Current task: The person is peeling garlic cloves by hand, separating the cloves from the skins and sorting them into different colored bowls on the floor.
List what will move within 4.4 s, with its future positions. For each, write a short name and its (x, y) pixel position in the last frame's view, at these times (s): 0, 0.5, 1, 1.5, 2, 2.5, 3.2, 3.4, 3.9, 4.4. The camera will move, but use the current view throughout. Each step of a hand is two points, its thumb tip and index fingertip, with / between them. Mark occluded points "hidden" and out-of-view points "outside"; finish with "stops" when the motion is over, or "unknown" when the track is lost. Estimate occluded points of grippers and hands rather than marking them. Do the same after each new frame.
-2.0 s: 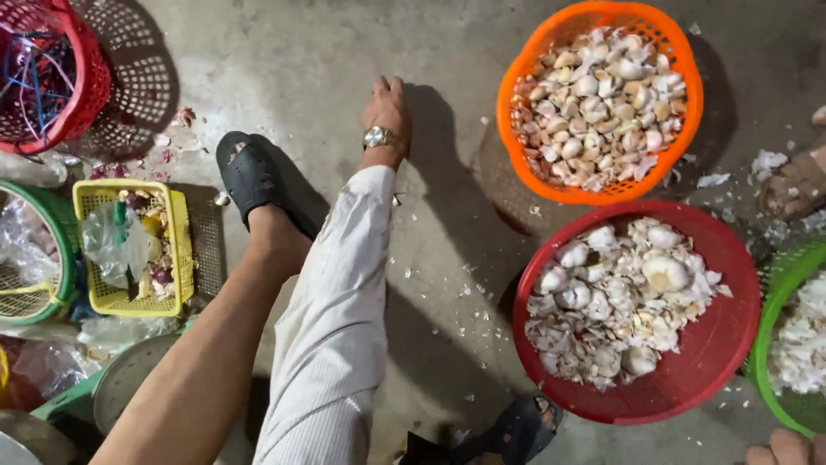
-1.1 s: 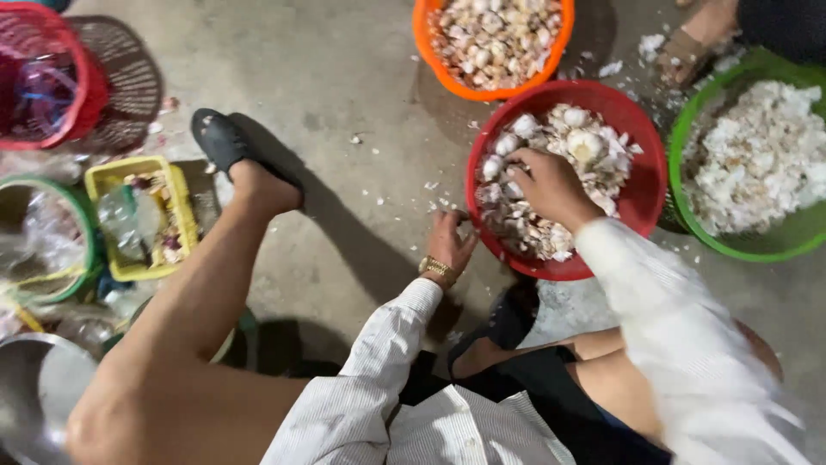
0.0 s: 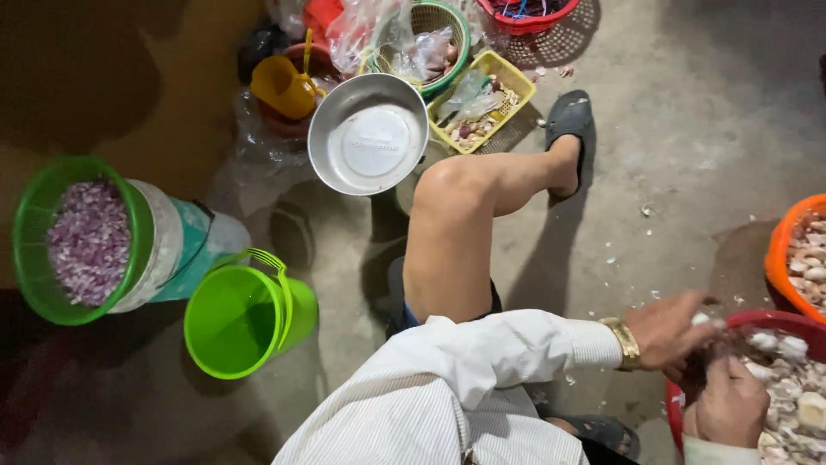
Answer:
white garlic bulb: (705, 323) (745, 421) (707, 431) (679, 442) (669, 443) (662, 460) (649, 432) (647, 425) (651, 429) (637, 437)
left hand: (711, 326)/(709, 303) (696, 363)/(706, 307) (751, 461)/(736, 401) (734, 454)/(711, 425) (734, 453)/(720, 433) outside/(719, 449) (727, 458)/(719, 436) (709, 423)/(710, 426) (707, 423)/(717, 419) (703, 431)/(714, 439)
right hand: (712, 353)/(697, 346) (764, 450)/(748, 431) outside/(718, 450) outside outside outside outside/(695, 464) outside outside outside

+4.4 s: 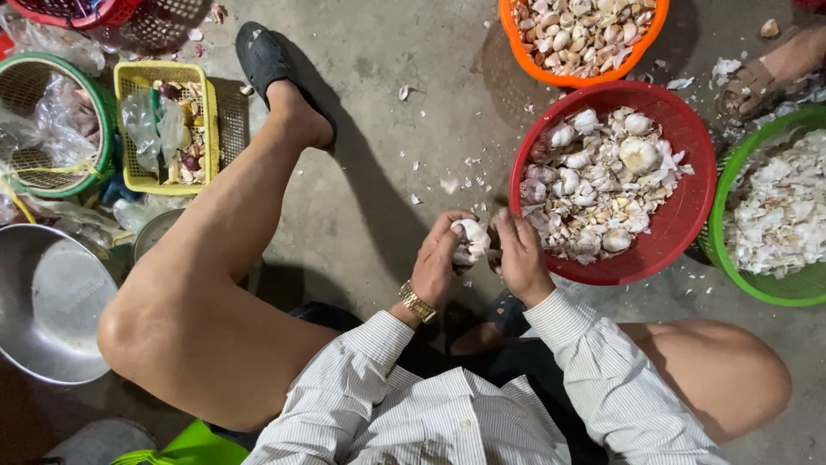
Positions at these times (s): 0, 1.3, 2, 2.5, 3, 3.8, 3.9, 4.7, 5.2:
white garlic bulb: (469, 240) (460, 251) (480, 249) stops
left hand: (459, 226)/(475, 217) (471, 240)/(468, 239) (502, 274)/(489, 227) (505, 280)/(487, 235) (500, 281)/(488, 231) (498, 281)/(486, 211) (499, 280)/(489, 215) (494, 285)/(481, 202) (500, 281)/(489, 212)
right hand: (511, 206)/(496, 235) (808, 160)/(801, 146) (609, 216)/(603, 203) (479, 253)/(503, 266) (494, 236)/(508, 266) (486, 234)/(501, 262) (487, 246)/(503, 268) (475, 255)/(482, 245) (491, 230)/(488, 243)

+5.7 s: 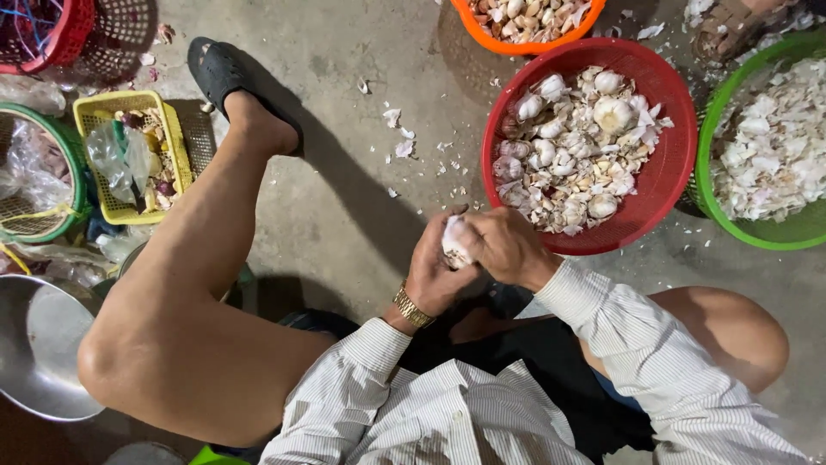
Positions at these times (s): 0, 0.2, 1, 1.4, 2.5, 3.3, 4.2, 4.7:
white garlic bulb: (457, 242) (458, 246) (451, 235) (449, 226) (447, 216) (457, 221) (469, 252) (470, 247)
left hand: (487, 267)/(464, 211) (484, 269)/(462, 215) (479, 257)/(457, 206) (470, 242)/(457, 208) (457, 225)/(445, 194) (476, 244)/(455, 193) (489, 272)/(474, 208) (493, 269)/(471, 198)
right hand: (453, 229)/(479, 247) (462, 212)/(477, 248) (457, 221)/(473, 248) (469, 216)/(476, 246) (593, 166)/(512, 184) (561, 341)/(563, 339) (465, 235)/(490, 258) (465, 243)/(481, 245)

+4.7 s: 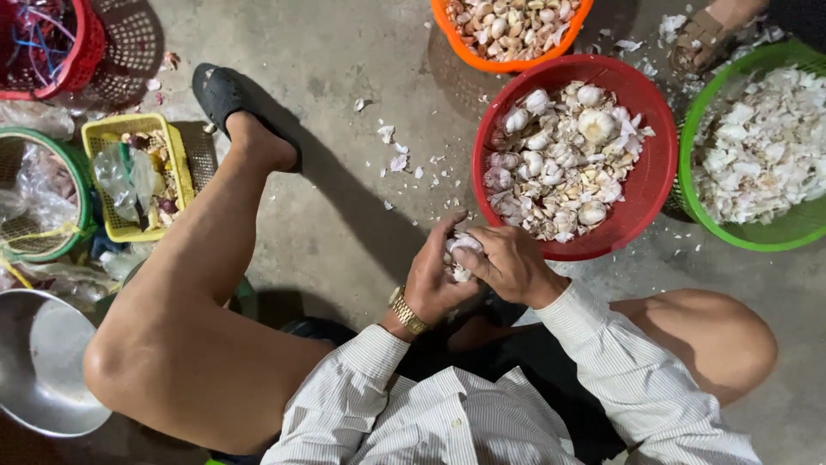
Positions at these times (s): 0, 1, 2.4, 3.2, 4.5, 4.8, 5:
white garlic bulb: (462, 256) (461, 248) (414, 225) (451, 235) (447, 238) stops
left hand: (485, 276)/(461, 209) (484, 274)/(455, 205) (422, 216)/(416, 208) (467, 256)/(457, 212) (451, 246)/(445, 216) (447, 237)/(454, 232) (447, 233)/(449, 231)
right hand: (457, 252)/(474, 254) (466, 224)/(463, 234) (586, 152)/(583, 146) (756, 129)/(751, 126) (455, 237)/(467, 248) (455, 236)/(458, 249) (484, 219)/(490, 226)

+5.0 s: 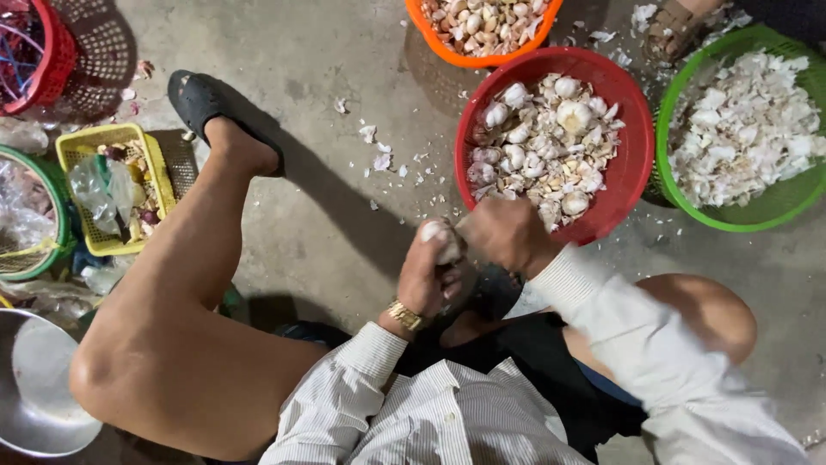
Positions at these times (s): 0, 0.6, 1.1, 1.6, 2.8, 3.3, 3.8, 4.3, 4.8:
white garlic bulb: (438, 239) (456, 237) (463, 235) (466, 247) (462, 244) (454, 243) (444, 241) (435, 234) (465, 254)
left hand: (441, 231)/(443, 230) (475, 260)/(457, 216) (484, 264)/(449, 214) (485, 266)/(462, 231) (483, 260)/(459, 230) (481, 265)/(459, 221) (477, 256)/(459, 218) (457, 250)/(445, 209) (486, 273)/(461, 220)
right hand: (478, 218)/(483, 225) (743, 128)/(736, 132) (454, 241)/(479, 236) (468, 219)/(488, 249) (465, 226)/(487, 253) (477, 220)/(471, 233) (467, 240)/(456, 243) (715, 111)/(711, 81) (477, 246)/(500, 237)

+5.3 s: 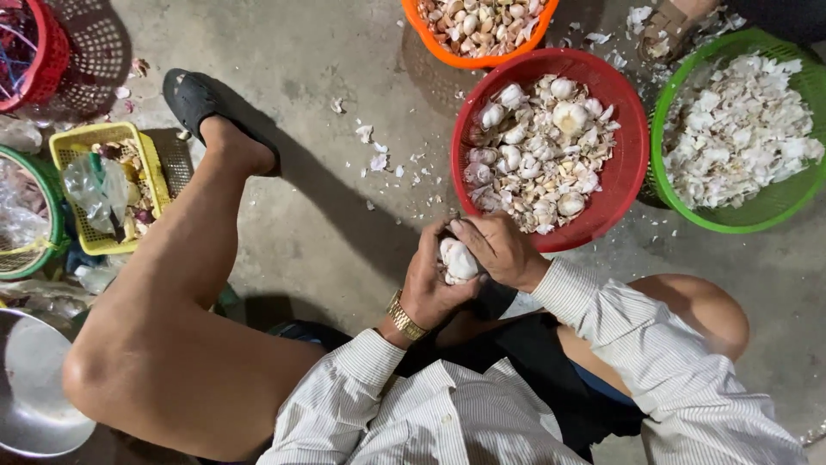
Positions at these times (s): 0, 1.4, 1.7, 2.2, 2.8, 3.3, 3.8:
white garlic bulb: (457, 260) (440, 253) (449, 258) (450, 260) (447, 257) (445, 261) (444, 269)
left hand: (487, 278)/(455, 217) (440, 234)/(453, 236) (444, 236)/(459, 237) (442, 237)/(461, 232) (440, 227)/(456, 233) (448, 236)/(449, 251) (447, 240)/(447, 262)
right hand: (455, 222)/(465, 251) (446, 255)/(461, 263) (454, 248)/(469, 269) (467, 233)/(468, 262) (467, 228)/(455, 230) (459, 249)/(454, 231) (474, 251)/(448, 223)

